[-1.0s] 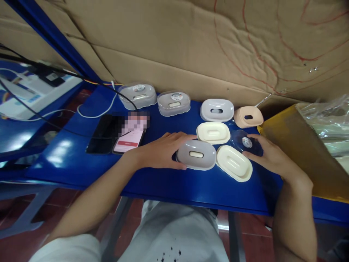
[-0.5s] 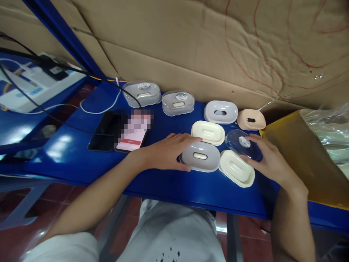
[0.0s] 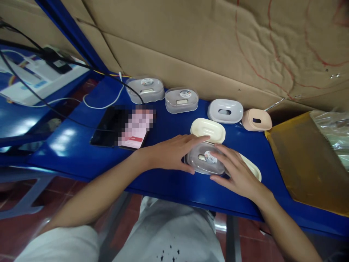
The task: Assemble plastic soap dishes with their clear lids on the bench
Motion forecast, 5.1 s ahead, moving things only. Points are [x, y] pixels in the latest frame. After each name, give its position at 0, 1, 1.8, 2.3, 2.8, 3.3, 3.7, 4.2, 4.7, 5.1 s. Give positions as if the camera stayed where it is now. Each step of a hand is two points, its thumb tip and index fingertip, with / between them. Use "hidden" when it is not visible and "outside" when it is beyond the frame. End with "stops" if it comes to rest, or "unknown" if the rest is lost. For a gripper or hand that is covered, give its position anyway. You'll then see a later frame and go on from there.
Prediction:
gray slotted soap dish body: [206, 159] [204, 161] [203, 160] [180, 139] [183, 120] [176, 120] stops
clear lid with sticker: [208, 156] [205, 158] [203, 157] [179, 136] [182, 117] [176, 116] stops
light gray slotted soap dish body: [225, 111] [225, 111] [225, 111] [225, 111] [225, 111] [225, 111] [225, 111] [226, 120] [231, 124] [212, 143]
cream oval soap dish base: [208, 130] [208, 130] [208, 130] [208, 130] [216, 138] [212, 144] [210, 145] [212, 148] [212, 146] [207, 152]
left hand: [195, 174]/[211, 139] [191, 169]/[212, 145] [192, 172]/[211, 145] [170, 150]/[180, 128] [182, 133]/[191, 117] [197, 152]/[199, 147] [195, 154]/[204, 141] [196, 158]/[206, 140] [197, 154]/[207, 133] [196, 153]/[207, 127]
right hand: [212, 176]/[210, 153] [206, 174]/[202, 152] [211, 178]/[210, 147] [220, 157]/[217, 147] [221, 160]/[218, 150] [235, 151]/[232, 140] [227, 136]/[224, 127] [229, 139]/[230, 125] [226, 137]/[228, 124] [214, 157]/[209, 141]

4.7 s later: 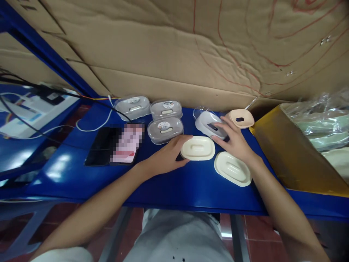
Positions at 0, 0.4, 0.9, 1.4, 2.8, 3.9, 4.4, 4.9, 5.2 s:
light gray slotted soap dish body: [212, 126] [197, 147] [196, 147] [197, 147] [197, 149] [197, 126] [195, 122] stops
clear lid with sticker: [202, 114] [202, 114] [202, 114] [212, 122] [199, 146] [199, 123] [196, 119] stops
peach slotted soap dish body: [240, 119] [240, 119] [240, 119] [240, 119] [240, 119] [240, 119] [240, 119] [240, 119] [236, 128]
cream oval soap dish base: [197, 148] [193, 155] hidden hidden hidden hidden hidden hidden hidden
cream oval soap dish base: [233, 168] [233, 168] [233, 168] [233, 168] [233, 168] [233, 168] [230, 167] [221, 166] [202, 150]
left hand: [188, 159]/[194, 137] [187, 158]/[192, 132] [188, 159]/[193, 145] [186, 158]/[192, 146] [189, 161]/[193, 132] [189, 157]/[198, 141] [194, 167]/[204, 156] [199, 185]/[210, 176] [192, 162]/[198, 148]
right hand: [212, 139]/[212, 126] [204, 159]/[197, 145] [204, 156]/[194, 146] [215, 140]/[210, 136] [199, 161]/[192, 142] [201, 138]/[191, 124] [226, 162]/[222, 152] [236, 132]/[237, 120] [232, 139]/[228, 134]

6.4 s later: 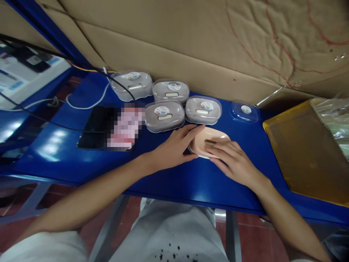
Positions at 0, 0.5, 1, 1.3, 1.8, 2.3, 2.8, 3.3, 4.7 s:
gray slotted soap dish body: [165, 116] [165, 116] [165, 116] [165, 116] [165, 116] [165, 116] [165, 116] [165, 116] [186, 145]
clear lid with sticker: [163, 112] [163, 112] [163, 112] [163, 112] [163, 112] [163, 112] [163, 112] [163, 112] [184, 142]
peach slotted soap dish body: [210, 143] [208, 141] [208, 141] [208, 141] [210, 145] [208, 146] [209, 146] [212, 143] [236, 109]
clear lid with sticker: [244, 111] [244, 111] [243, 131] [246, 135] [213, 146] [211, 144] [212, 144] [215, 141] [238, 105]
left hand: [198, 156]/[206, 127] [195, 153]/[203, 135] [194, 152]/[202, 127] [194, 151]/[202, 127] [198, 156]/[206, 131] [198, 157]/[206, 131] [198, 157]/[208, 132] [197, 153]/[208, 133] [189, 140]/[194, 138]
right hand: [213, 159]/[204, 148] [212, 155]/[203, 143] [234, 136]/[240, 119] [237, 141]/[244, 122] [212, 159]/[209, 143] [207, 161]/[200, 143] [208, 162]/[203, 141] [213, 156]/[209, 139] [203, 171]/[200, 147]

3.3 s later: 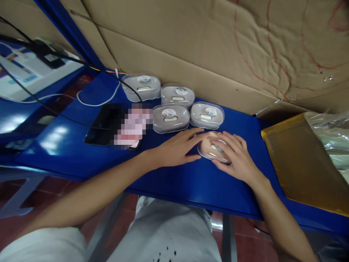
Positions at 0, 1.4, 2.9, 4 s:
gray slotted soap dish body: [171, 119] [194, 146] [213, 155] [213, 156]
clear lid with sticker: [170, 114] [193, 143] [215, 145] [211, 147]
peach slotted soap dish body: [214, 147] [237, 117] stops
clear lid with sticker: [217, 145] [239, 113] stops
left hand: [200, 156]/[212, 137] [197, 141]/[201, 140] [200, 169]/[216, 143] [202, 168]/[212, 140]
right hand: [215, 159]/[212, 142] [204, 174]/[203, 149] [219, 163]/[221, 141] [213, 164]/[217, 148]

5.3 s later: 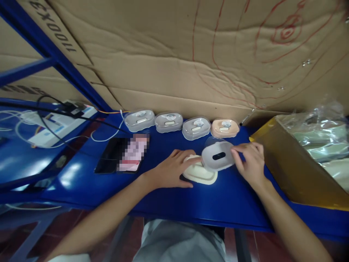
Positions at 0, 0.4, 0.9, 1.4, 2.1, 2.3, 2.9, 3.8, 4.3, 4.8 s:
gray slotted soap dish body: [219, 155] [257, 169] stops
light gray slotted soap dish body: [196, 129] [196, 129] [200, 132] [206, 149] [206, 149] [208, 150] [204, 137] [205, 135] [206, 140] [207, 145]
clear lid with sticker: [197, 125] [197, 125] [201, 129] [208, 145] [200, 135] [195, 128] stops
peach slotted soap dish body: [225, 129] [225, 129] [225, 129] [225, 129] [225, 129] [225, 129] [223, 129] [221, 138] [230, 130] [228, 123]
clear lid with sticker: [226, 125] [226, 125] [226, 125] [226, 125] [226, 125] [226, 125] [224, 126] [240, 131] hidden hidden
cream oval soap dish base: [200, 171] [204, 165] [214, 167] [225, 190] stops
clear lid with sticker: [170, 118] [170, 118] [170, 118] [170, 118] [170, 118] [170, 118] [170, 118] [170, 118] [170, 118] [172, 125]
left hand: [193, 185]/[201, 159] [201, 167]/[208, 149] [201, 143]/[199, 127] [206, 150]/[205, 140] [208, 161]/[206, 149] [206, 165]/[206, 151] [202, 148]/[201, 142] [198, 143]/[200, 137] [201, 150]/[203, 144] [177, 135]/[176, 117]
right hand: [231, 151]/[230, 152] [211, 172]/[208, 166] [208, 171]/[206, 169] [213, 165]/[209, 151] [212, 163]/[207, 159] [215, 161]/[210, 158] [221, 136]/[219, 122] [215, 145]/[217, 139] [232, 128]/[229, 129] [232, 121]/[227, 116]

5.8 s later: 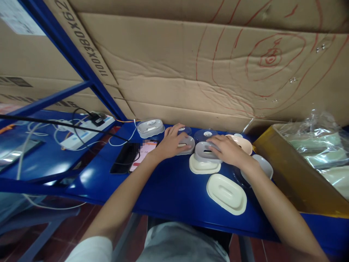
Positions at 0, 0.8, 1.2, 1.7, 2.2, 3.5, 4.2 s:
light gray slotted soap dish body: [208, 152] [206, 161] stops
gray slotted soap dish body: [183, 146] [191, 136] [185, 146] stops
light gray slotted soap dish body: [151, 129] [151, 129] [154, 127] [157, 130] [154, 130] [183, 130] [203, 132]
clear lid with sticker: [151, 124] [151, 124] [155, 124] [150, 122] [186, 135] hidden hidden
left hand: [189, 147]/[188, 138] [188, 139]/[191, 133] [160, 131]/[157, 120] [157, 127]/[151, 118] [188, 141]/[186, 127] [182, 140]/[187, 135] [195, 153]/[194, 135]
right hand: [209, 147]/[206, 142] [204, 150]/[198, 141] [204, 150]/[200, 146] [203, 151]/[200, 148] [203, 152]/[199, 148] [201, 150]/[197, 133] [210, 141]/[206, 136]

